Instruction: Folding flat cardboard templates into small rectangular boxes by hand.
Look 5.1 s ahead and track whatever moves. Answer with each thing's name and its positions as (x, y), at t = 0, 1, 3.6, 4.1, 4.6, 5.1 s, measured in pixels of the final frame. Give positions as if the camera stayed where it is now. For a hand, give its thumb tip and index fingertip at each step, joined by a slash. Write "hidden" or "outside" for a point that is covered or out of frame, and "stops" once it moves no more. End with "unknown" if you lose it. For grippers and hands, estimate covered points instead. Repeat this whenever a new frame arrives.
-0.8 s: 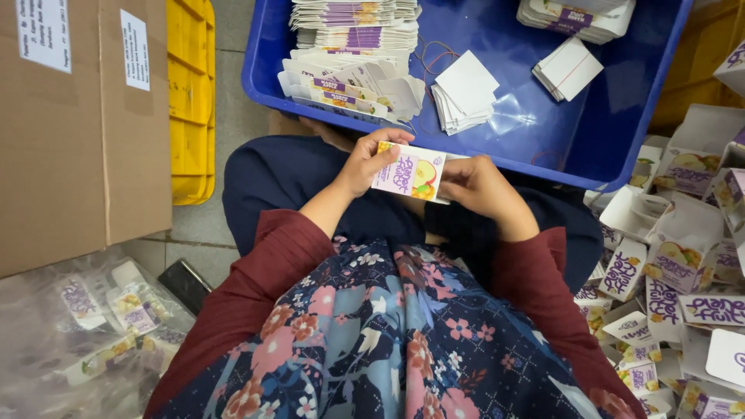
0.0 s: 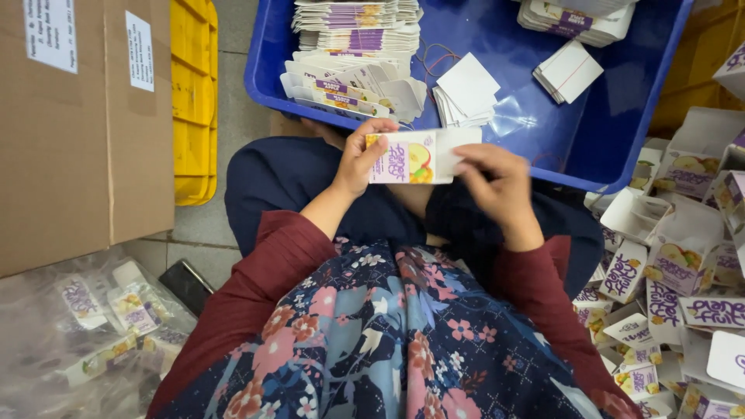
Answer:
white and purple fruit-print carton: (417, 158) (436, 153) hidden hidden hidden hidden
white and purple carton template: hidden hidden (362, 52) (417, 129) (417, 140) (422, 149)
left hand: (387, 140)/(398, 128) (419, 161)/(396, 149) (329, 68)/(324, 62) (393, 138)/(391, 120) (394, 148)/(390, 116) (402, 154)/(395, 110)
right hand: (457, 167)/(456, 153) (427, 192)/(436, 162) (720, 136)/outside (431, 165)/(455, 130) (414, 185)/(453, 136) (418, 189)/(448, 136)

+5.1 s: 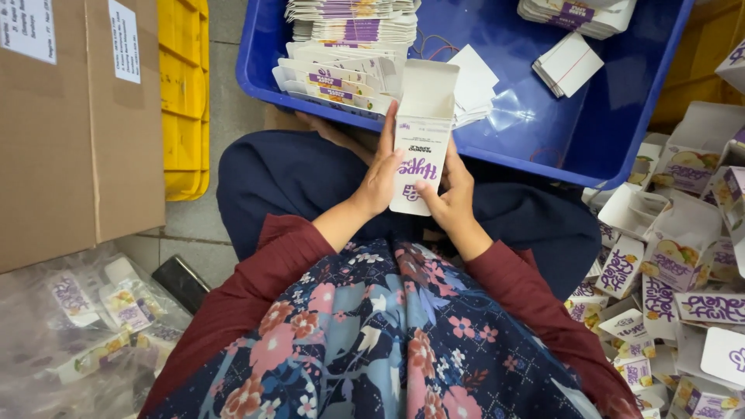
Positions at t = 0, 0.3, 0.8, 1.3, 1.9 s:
white and purple carton template: (423, 142) (427, 147) (427, 147) (425, 173) (422, 191)
left hand: (402, 147)/(396, 103) (418, 160)/(390, 102) (425, 163)/(398, 100) (425, 173)/(424, 131) (418, 184)/(427, 157)
right hand: (418, 183)/(449, 130) (433, 172)/(447, 135) (441, 169)/(442, 145) (439, 173)/(449, 141) (464, 160)/(461, 169)

